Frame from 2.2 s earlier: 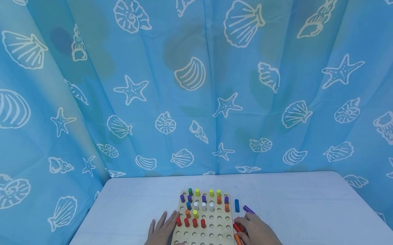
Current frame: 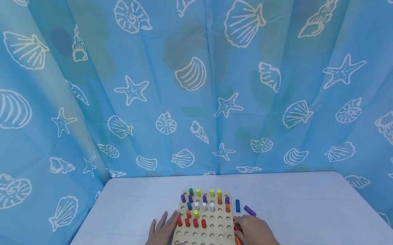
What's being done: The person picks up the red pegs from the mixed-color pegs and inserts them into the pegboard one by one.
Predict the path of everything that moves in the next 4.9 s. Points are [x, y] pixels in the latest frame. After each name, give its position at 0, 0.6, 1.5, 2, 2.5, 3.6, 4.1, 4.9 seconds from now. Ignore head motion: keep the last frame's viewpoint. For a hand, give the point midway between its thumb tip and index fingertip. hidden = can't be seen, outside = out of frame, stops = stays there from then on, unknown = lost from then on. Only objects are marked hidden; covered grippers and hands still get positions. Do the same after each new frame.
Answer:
red wooden peg: [237, 228] [237, 227] [235, 221] [232, 219] [228, 217] [222, 217] [218, 220] [216, 220]
right hand: [235, 228] [236, 227] [233, 220] [231, 218] [228, 215] [221, 215] [218, 218] [215, 218]

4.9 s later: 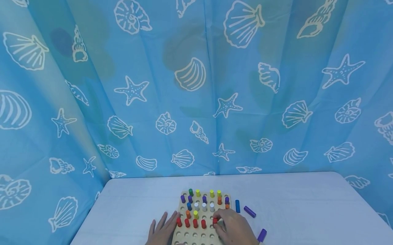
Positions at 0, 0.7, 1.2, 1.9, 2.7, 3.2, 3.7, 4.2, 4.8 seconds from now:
right hand: [215, 218] [213, 219] [213, 221] [213, 221] [218, 216] [225, 214] [231, 213] [236, 215] [243, 221]

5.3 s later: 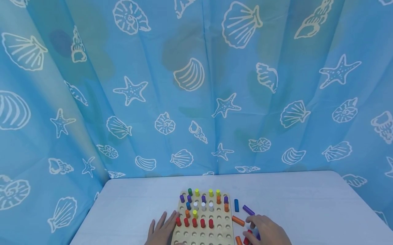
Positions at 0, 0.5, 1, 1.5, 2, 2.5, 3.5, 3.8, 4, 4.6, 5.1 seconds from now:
red wooden peg: [247, 237] [247, 237] [246, 234] [245, 232] [243, 231] [242, 229] [238, 225] [236, 223] [235, 222] [232, 222] [228, 222]
right hand: [244, 226] [243, 231] [243, 232] [242, 232] [241, 230] [239, 228] [236, 222] [234, 221] [233, 220] [230, 219] [228, 219]

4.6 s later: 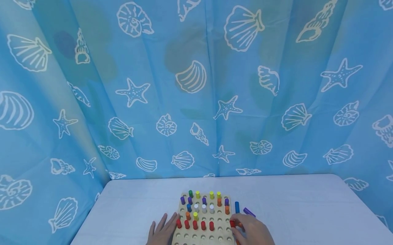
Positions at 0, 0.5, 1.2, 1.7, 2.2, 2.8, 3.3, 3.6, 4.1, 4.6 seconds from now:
red wooden peg: [233, 224] [229, 224] [226, 224] [223, 224] [222, 225] stops
right hand: [231, 221] [229, 221] [225, 220] [223, 221] stops

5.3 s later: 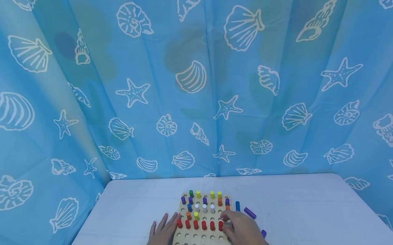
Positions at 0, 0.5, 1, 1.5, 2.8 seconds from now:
right hand: [222, 220] [229, 215] [235, 215] [242, 216] [249, 229]

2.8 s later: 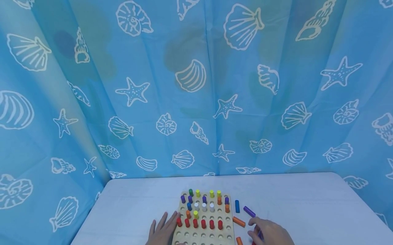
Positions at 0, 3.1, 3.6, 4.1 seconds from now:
red wooden peg: [254, 243] hidden hidden [247, 234]

